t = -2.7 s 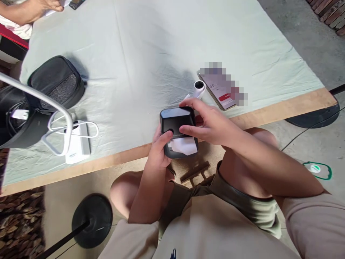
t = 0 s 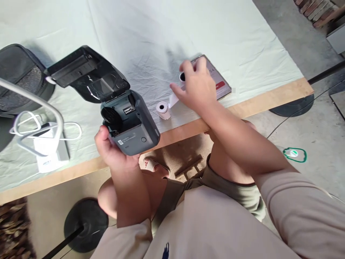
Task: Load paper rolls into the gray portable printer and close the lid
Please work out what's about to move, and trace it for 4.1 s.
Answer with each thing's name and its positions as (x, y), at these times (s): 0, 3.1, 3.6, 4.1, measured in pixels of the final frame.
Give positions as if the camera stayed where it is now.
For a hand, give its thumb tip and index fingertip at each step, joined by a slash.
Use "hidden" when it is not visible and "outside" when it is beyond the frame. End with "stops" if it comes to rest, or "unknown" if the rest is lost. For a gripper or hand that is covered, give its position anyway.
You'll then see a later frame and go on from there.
gray portable printer: (130, 124) (169, 128) (170, 129) (153, 121)
thin paper roll with wide black core: (183, 78) (168, 124) (171, 125) (196, 69)
left hand: (97, 118)/(121, 111) (143, 111)/(161, 112) (159, 119)/(165, 113) (127, 111)/(146, 107)
right hand: (175, 86)/(180, 73) (175, 105)/(184, 103) (180, 125)/(172, 119) (188, 82)/(186, 66)

